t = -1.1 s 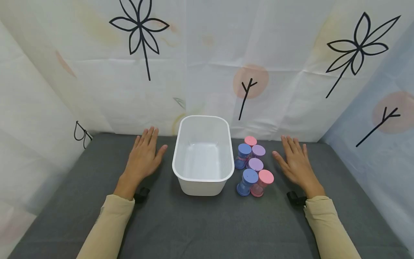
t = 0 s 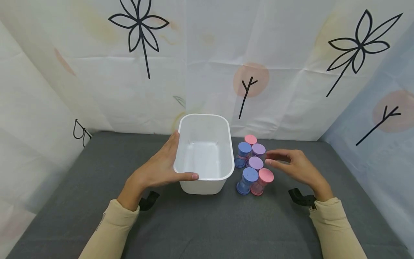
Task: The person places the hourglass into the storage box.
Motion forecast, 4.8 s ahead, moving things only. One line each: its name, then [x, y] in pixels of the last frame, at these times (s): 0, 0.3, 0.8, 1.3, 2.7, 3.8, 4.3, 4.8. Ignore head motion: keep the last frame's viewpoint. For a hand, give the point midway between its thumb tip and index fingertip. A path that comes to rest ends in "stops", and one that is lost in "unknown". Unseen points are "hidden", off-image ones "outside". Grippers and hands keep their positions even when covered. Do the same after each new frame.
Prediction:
pink hourglass: [261, 183] [261, 183] [261, 183] [271, 177] [237, 124] [195, 127] [196, 134] [195, 138]
right hand: [266, 159] [264, 167] [264, 179] [273, 173] [238, 112] [188, 115] [188, 125] [188, 131]

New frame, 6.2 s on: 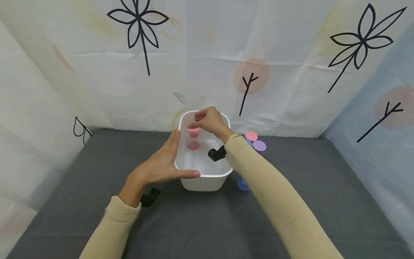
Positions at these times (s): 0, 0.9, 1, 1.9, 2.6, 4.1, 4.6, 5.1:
purple hourglass: [255, 163] [255, 163] [255, 163] [255, 163] [252, 164] [254, 124] [211, 121] [193, 126]
right hand: [190, 121] [234, 121] [240, 127] [261, 160] [256, 161] [261, 118] [212, 110] [190, 116]

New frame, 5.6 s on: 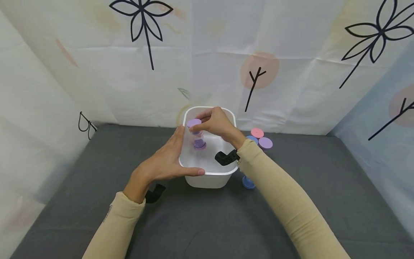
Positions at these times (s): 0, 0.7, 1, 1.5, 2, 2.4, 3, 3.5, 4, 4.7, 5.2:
blue hourglass: [250, 180] [250, 180] [250, 180] [250, 180] [250, 180] [250, 180] [250, 180] [250, 180] [254, 177] [265, 152] [247, 127]
right hand: [192, 126] [193, 134] [193, 135] [194, 133] [194, 124] [195, 121] [221, 123] [248, 153] [255, 170] [267, 147] [249, 117]

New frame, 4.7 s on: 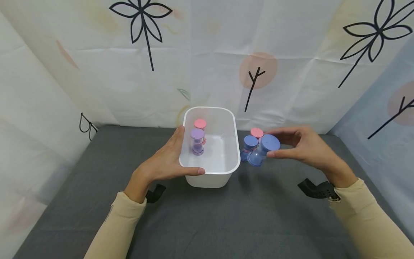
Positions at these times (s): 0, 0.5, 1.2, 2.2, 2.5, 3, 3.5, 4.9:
blue hourglass: [263, 151] [244, 126] [198, 135] [201, 149] [201, 152] [195, 153] stops
right hand: [266, 146] [247, 117] [193, 126] [195, 143] [194, 147] [191, 148] [191, 149] [249, 137]

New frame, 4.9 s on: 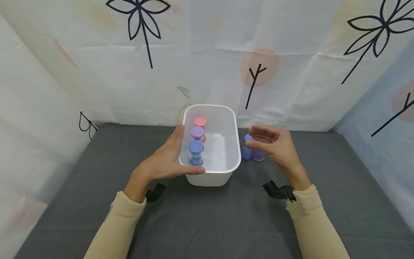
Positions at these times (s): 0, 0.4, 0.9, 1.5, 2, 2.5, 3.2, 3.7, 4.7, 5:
purple hourglass: [261, 150] [261, 150] [261, 148] [277, 137] [276, 130] [225, 147] [206, 161] [195, 164] stops
right hand: [250, 135] [269, 131] [263, 142] [281, 132] [284, 124] [228, 144] [201, 164] [193, 166] [192, 157] [205, 152]

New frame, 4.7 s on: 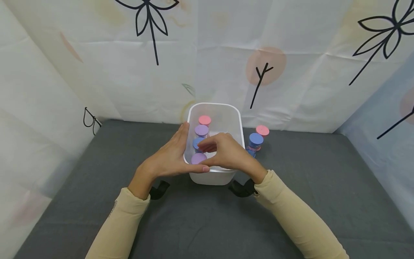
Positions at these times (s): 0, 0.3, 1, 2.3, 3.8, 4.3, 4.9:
pink hourglass: [259, 137] [259, 137] [259, 137] [258, 138] [280, 125] [255, 132] [220, 156]
right hand: [197, 156] [211, 150] [267, 124] [262, 130] [283, 117] [260, 125] [216, 153]

